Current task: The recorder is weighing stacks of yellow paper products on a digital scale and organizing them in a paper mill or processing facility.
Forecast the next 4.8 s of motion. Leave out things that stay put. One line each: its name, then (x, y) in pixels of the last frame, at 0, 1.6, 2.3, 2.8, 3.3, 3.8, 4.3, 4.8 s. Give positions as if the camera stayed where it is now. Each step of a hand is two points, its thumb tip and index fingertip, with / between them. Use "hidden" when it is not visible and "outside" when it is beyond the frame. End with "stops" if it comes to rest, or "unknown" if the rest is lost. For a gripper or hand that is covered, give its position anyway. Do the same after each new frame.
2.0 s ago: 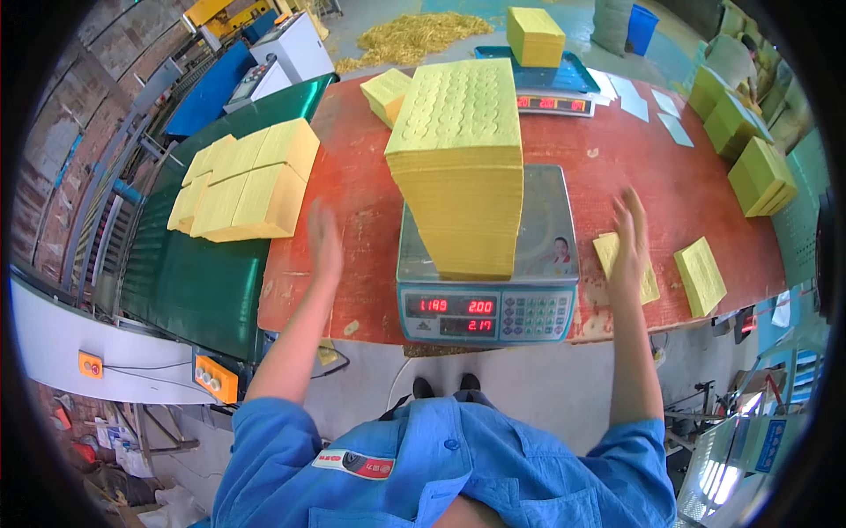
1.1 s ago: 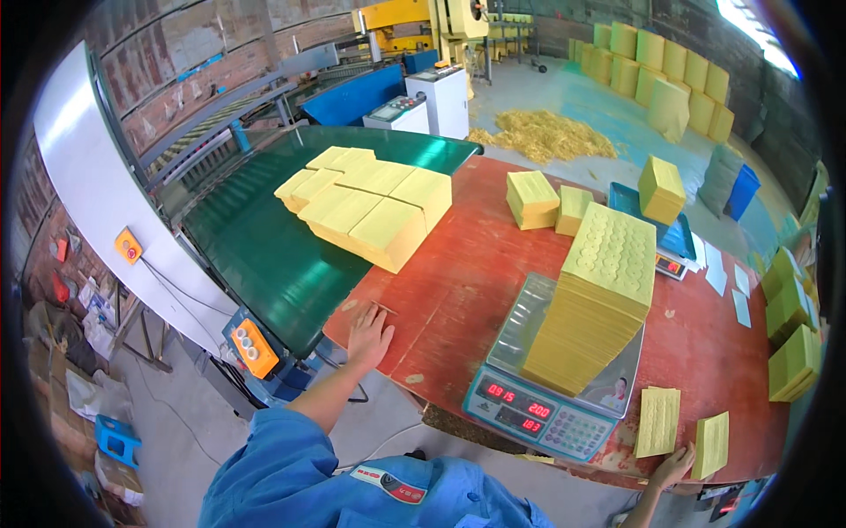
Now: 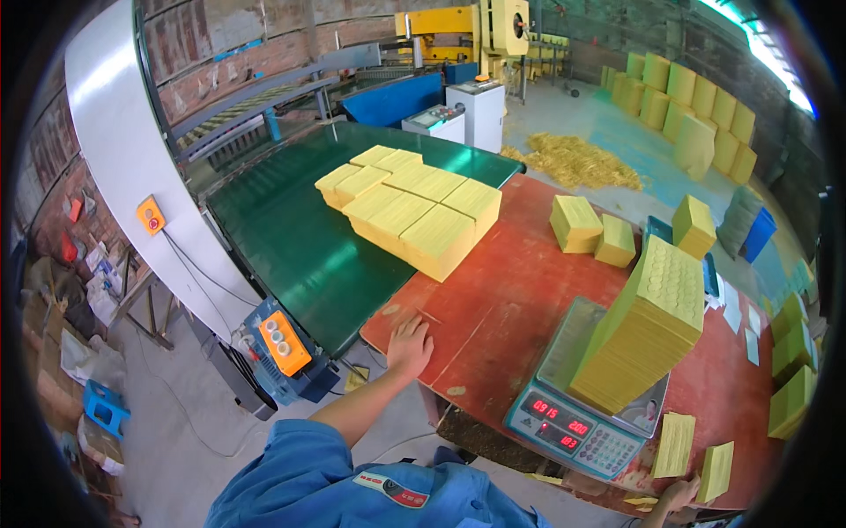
left hand: (429, 339)/(424, 325) (429, 339)/(424, 325) (429, 339)/(424, 325) (429, 339)/(424, 325) (429, 338)/(425, 323) (430, 341)/(426, 329) (422, 329)/(420, 316) (417, 314)/(415, 308)

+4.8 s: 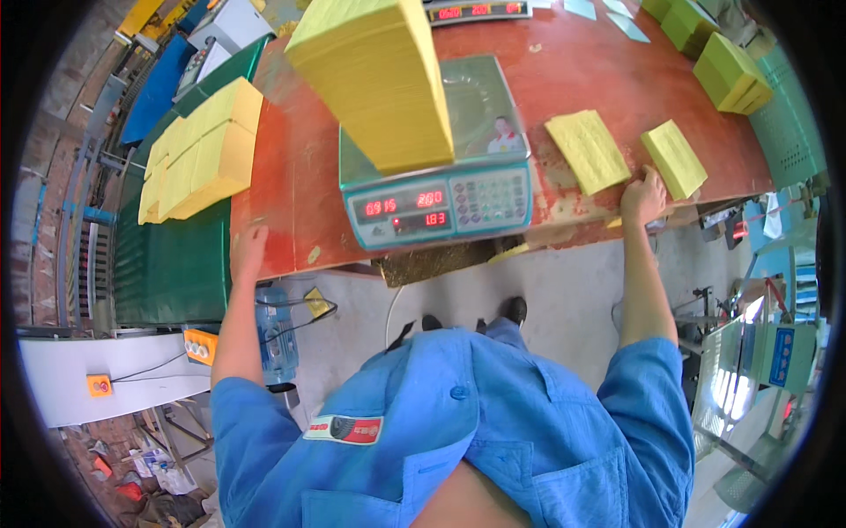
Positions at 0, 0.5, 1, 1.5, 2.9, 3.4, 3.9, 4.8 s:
thin bunch of embossed yellow sheets: hidden hidden outside outside (630, 175) (602, 150) (576, 161) (577, 160)
left hand: (255, 231)/(253, 228) (330, 41)/outside (333, 36)/(343, 15) outside (542, 165)/(539, 171) (540, 157)/(537, 165) (552, 157)/(552, 166) (555, 157)/(554, 168)
right hand: (638, 178)/(641, 164) (630, 195)/(632, 173) (633, 194)/(636, 174) (639, 182)/(636, 166) (652, 178)/(637, 153) (627, 149)/(610, 129) (600, 154)/(592, 138) (600, 153)/(595, 139)

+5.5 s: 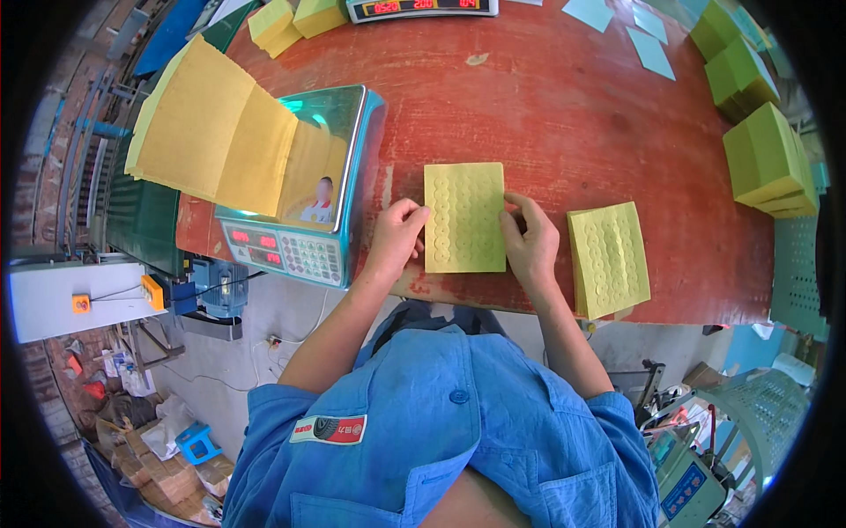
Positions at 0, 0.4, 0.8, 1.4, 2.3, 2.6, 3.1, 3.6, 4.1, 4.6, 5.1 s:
left hand: (428, 210)/(428, 222) (425, 208)/(424, 220) (424, 208)/(422, 218) (429, 211)/(424, 217) (442, 204)/(434, 211) (443, 205)/(435, 210) (436, 204)/(434, 210) (429, 201)/(430, 204) (432, 230)/(427, 221) (345, 285)/(345, 284) (92, 421)/(116, 380)
right hand: (506, 217)/(510, 200) (508, 219)/(510, 203) (505, 218)/(510, 203) (507, 217)/(511, 204) (514, 209)/(514, 197) (515, 209)/(516, 197) (514, 209)/(516, 198) (514, 209)/(515, 198) (516, 209)/(517, 197) (545, 202)/(539, 195) (568, 200)/(563, 193)

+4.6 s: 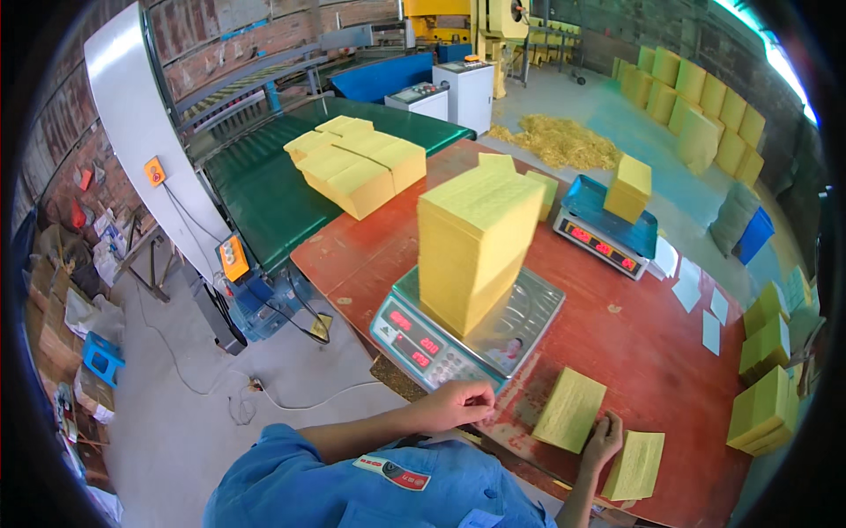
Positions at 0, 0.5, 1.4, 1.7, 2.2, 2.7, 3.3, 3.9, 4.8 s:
left hand: (493, 413)/(489, 412) (387, 387)/(409, 367) (285, 417)/(399, 357) (252, 283)/(341, 304) (430, 120)/(446, 115) (532, 163)/(532, 141) (521, 210)/(525, 181) (481, 121)/(474, 96) (467, 134)/(468, 132)
right hand: (606, 420)/(605, 414) (620, 423)/(618, 418) (625, 424)/(622, 421) (622, 420)/(619, 417) (616, 420)/(615, 416) (607, 422)/(606, 415) (603, 419)/(602, 413) (614, 421)/(612, 414) (557, 330)/(558, 319)

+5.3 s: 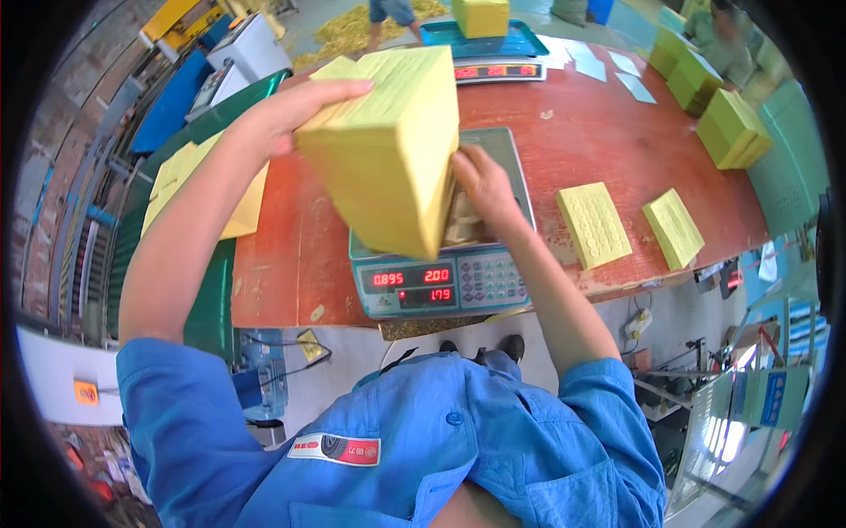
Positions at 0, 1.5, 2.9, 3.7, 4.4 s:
tall stack of yellow paper: (390, 148) (673, 152) (718, 132) stops
left hand: (369, 83)/(377, 93) (650, 129)/(655, 137) (691, 223)/(676, 206) (422, 473)/(398, 465) (243, 284)/(217, 264)
right hand: (456, 156)/(458, 148) (692, 186)/(679, 187) (712, 186)/(710, 175) (456, 382)/(438, 381) (347, 329)/(327, 320)

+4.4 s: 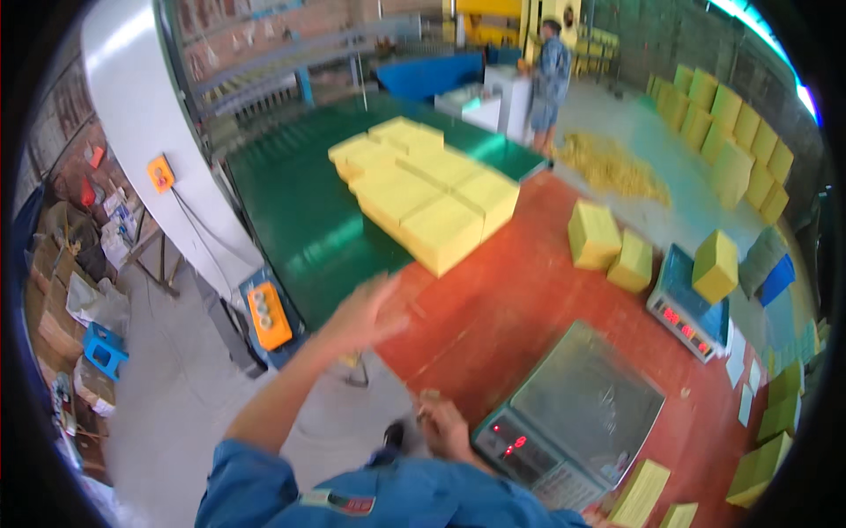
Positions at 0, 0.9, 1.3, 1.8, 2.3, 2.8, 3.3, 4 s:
block of yellow paper: (443, 235) (454, 258) (431, 372) (411, 379) (572, 385) (624, 394) (608, 399) (612, 409)
left hand: (402, 321)/(394, 278) (463, 271)/(471, 234) (428, 411)/(465, 369) (405, 403)/(403, 348) (532, 371)/(572, 380) (610, 369)/(625, 380) (429, 373)/(436, 384) (502, 196)/(487, 172)
right hand: (428, 418)/(424, 400) (450, 408)/(451, 395) (419, 439)/(418, 429) (417, 422)/(413, 410) (584, 454)/(602, 424) (660, 424)/(663, 401) (614, 424)/(634, 398) (429, 396)/(434, 381)

